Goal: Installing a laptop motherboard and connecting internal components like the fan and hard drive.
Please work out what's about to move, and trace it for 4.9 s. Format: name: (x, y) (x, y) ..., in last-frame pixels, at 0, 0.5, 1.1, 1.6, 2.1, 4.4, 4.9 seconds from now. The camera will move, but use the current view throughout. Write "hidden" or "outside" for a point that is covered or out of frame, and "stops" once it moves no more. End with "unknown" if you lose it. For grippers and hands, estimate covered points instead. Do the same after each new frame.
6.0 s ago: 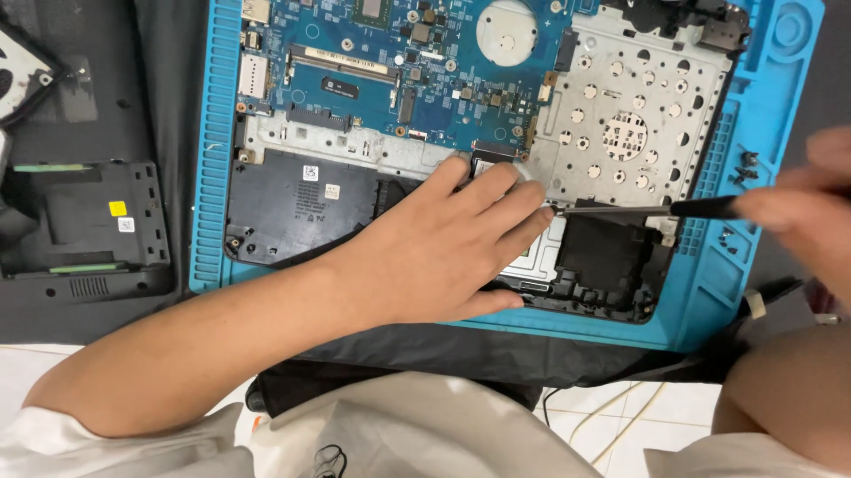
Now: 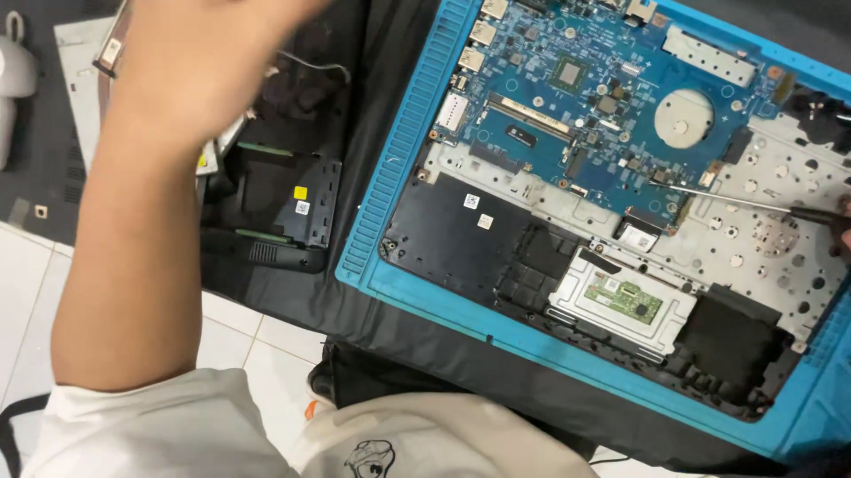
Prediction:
black-handled screwdriver: hidden hidden (828, 246) outside outside (839, 259) (834, 258)

